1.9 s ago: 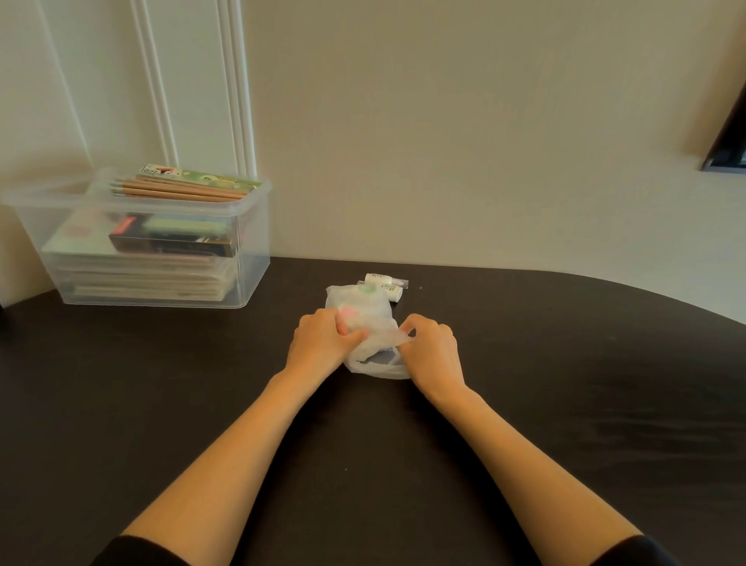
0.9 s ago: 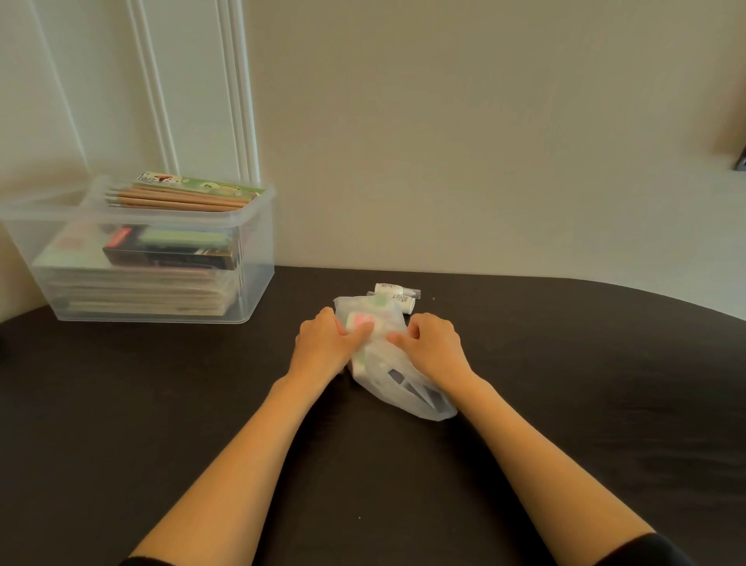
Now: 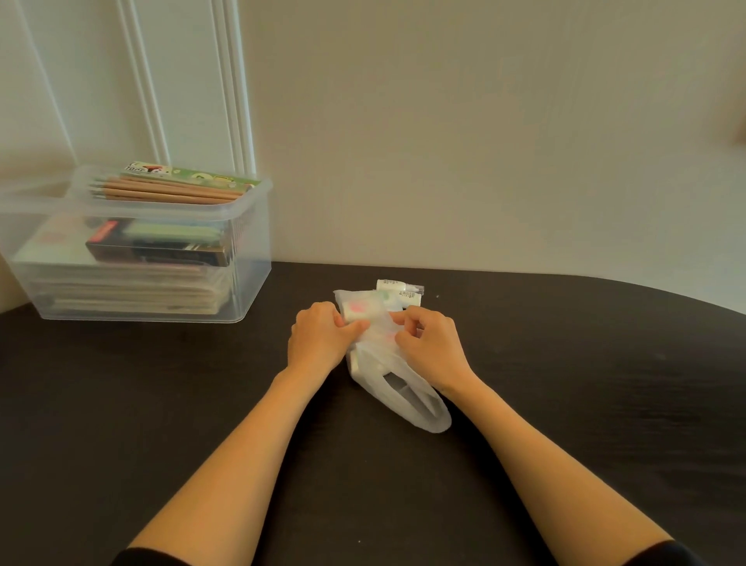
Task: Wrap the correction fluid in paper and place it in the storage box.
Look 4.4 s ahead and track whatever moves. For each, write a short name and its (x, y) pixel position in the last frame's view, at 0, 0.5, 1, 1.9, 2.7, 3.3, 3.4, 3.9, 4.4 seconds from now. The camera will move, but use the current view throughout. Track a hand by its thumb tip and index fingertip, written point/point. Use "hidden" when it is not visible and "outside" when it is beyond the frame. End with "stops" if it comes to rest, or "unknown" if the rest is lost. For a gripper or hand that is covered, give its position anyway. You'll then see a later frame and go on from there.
green and white correction tape: (406, 300) (412, 300) (425, 299) (412, 382) (393, 348) stops
left hand: (364, 317)/(341, 331) (348, 315)/(343, 332) (347, 311)/(339, 327) (354, 343)/(356, 358) (372, 322)/(374, 336) (380, 351)/(362, 371) (390, 359)/(367, 352) (385, 352)/(364, 333) (370, 345)/(370, 314)
right hand: (403, 332)/(409, 343) (418, 311)/(414, 283) (422, 298)/(423, 308) (401, 391)/(409, 372) (389, 351)/(403, 339) (408, 339)/(404, 341) (411, 343)/(403, 338) (426, 340)/(405, 334) (442, 362)/(419, 378)

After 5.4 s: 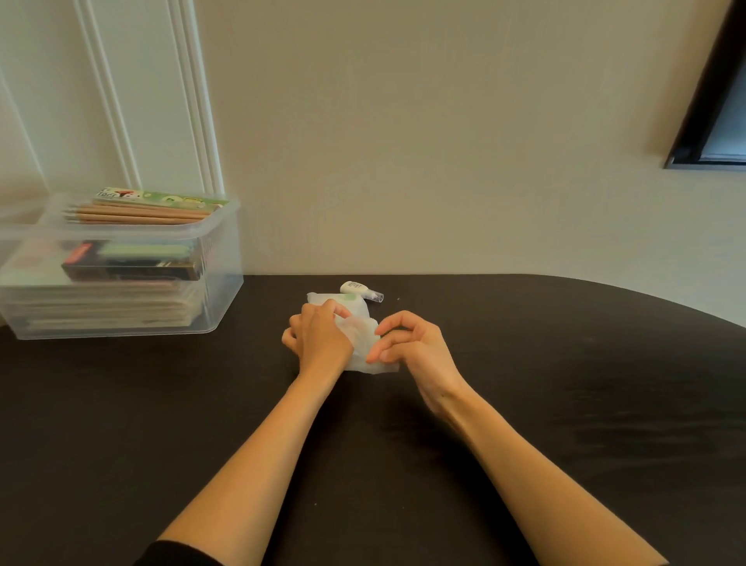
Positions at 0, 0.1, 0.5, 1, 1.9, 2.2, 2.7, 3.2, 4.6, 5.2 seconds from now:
translucent white plastic bag: (354, 331) (357, 333) (357, 329) (343, 339) (330, 339) (332, 336) (342, 334) (351, 322) (363, 317) (357, 313)
green and white correction tape: hidden hidden hidden (345, 328) (340, 314) (340, 317) (350, 312) (358, 302) hidden hidden
pink and white correction tape: (360, 291) (360, 291) (360, 291) (360, 291) (360, 291) (360, 291) (360, 291) (369, 287) (398, 338) (364, 323)
left hand: (336, 322)/(347, 311) (340, 324)/(355, 311) (355, 324)/(352, 312) (324, 334)/(329, 313) (294, 326)/(296, 319) (289, 324)/(301, 335) (307, 317)/(316, 327) (316, 309)/(322, 321) (345, 333)/(351, 356) (350, 322)/(348, 349)
right hand: (384, 356)/(375, 334) (376, 347)/(377, 325) (375, 346)/(380, 352) (352, 356)/(350, 342) (340, 330)/(339, 335) (349, 328)/(348, 330) (358, 305)/(346, 307) (382, 292)/(375, 280) (420, 314)/(422, 324) (389, 314)/(389, 313)

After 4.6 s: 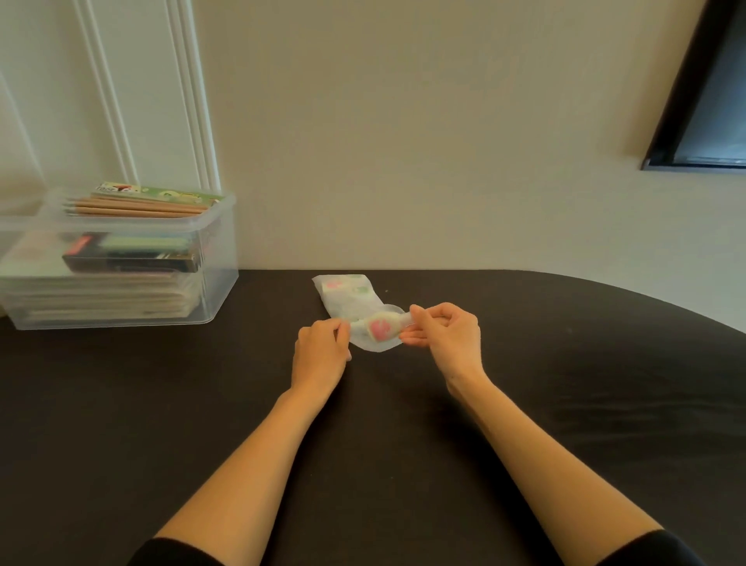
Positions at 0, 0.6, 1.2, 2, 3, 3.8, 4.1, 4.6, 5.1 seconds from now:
translucent white plastic bag: (356, 308) (349, 304) (354, 307) (358, 307) (353, 313) (348, 310) (348, 312) (348, 320) (350, 327)
pink and white correction tape: (388, 326) (357, 313) (351, 313) hidden hidden hidden hidden hidden hidden
left hand: (339, 323)/(344, 345) (343, 313)/(341, 338) (351, 318)/(340, 303) (365, 314)/(351, 293) (334, 295)/(328, 307) (326, 333)/(337, 331) (314, 340)/(340, 336) (339, 354)/(316, 326) (313, 366)/(327, 345)
right hand: (410, 304)/(411, 314) (381, 305)/(380, 305) (387, 315)/(389, 309) (384, 320)/(382, 319) (376, 339)/(372, 336) (358, 333)/(357, 338) (356, 345)/(358, 339) (390, 344)/(384, 348) (399, 365)/(398, 372)

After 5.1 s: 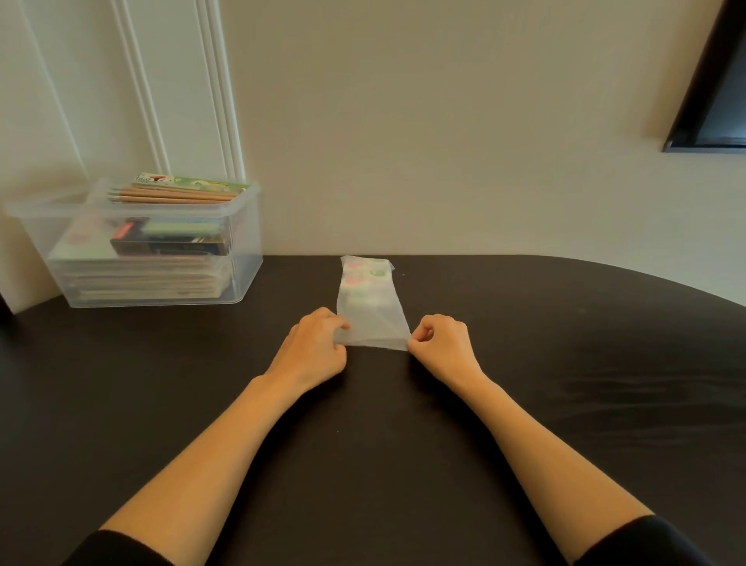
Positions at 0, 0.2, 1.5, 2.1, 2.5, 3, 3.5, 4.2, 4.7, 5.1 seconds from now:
left hand: (336, 340)/(349, 321) (318, 316)/(325, 322) (342, 324)/(340, 316) (324, 345)/(334, 326) (334, 327)/(328, 308) (341, 330)/(334, 320) (333, 349)/(339, 320) (343, 316)/(337, 305) (347, 341)/(340, 321) (350, 326)/(360, 325)
right hand: (417, 340)/(416, 347) (431, 317)/(423, 331) (397, 308)/(404, 310) (398, 338)/(393, 329) (403, 326)/(399, 320) (396, 326)/(399, 321) (402, 347)/(396, 337) (390, 323)/(397, 318) (399, 331)/(400, 315) (420, 317)/(421, 320)

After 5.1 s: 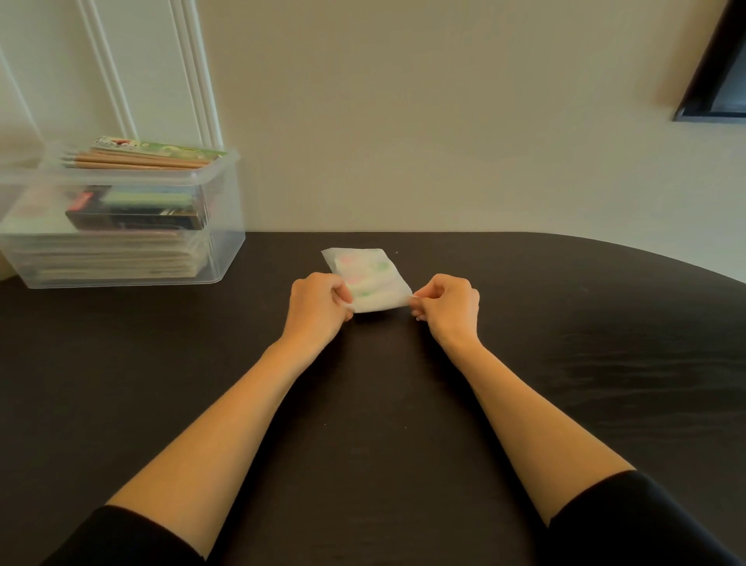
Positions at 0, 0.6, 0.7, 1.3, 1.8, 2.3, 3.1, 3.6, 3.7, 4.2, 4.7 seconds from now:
translucent white plastic bag: (368, 280) (386, 288) (388, 291) (437, 303) (401, 246) (292, 117) (135, 153) (139, 171) (140, 173) (161, 177) (161, 174)
left hand: (339, 308)/(350, 307) (426, 318)/(429, 324) (427, 331)/(430, 335) (401, 270)/(392, 246) (378, 221)/(375, 245) (274, 92)/(268, 116) (103, 150)/(109, 153) (108, 159)/(104, 178) (112, 158)/(104, 182) (169, 158)/(181, 147) (180, 159)/(185, 146)
right hand: (415, 297)/(416, 301) (449, 286)/(439, 310) (442, 289)/(442, 311) (478, 316)/(469, 300) (452, 257)/(442, 243) (357, 141)/(345, 119) (208, 158)/(190, 143) (211, 163)/(200, 166) (211, 162)/(208, 169) (206, 175)/(211, 192) (207, 172)/(203, 188)

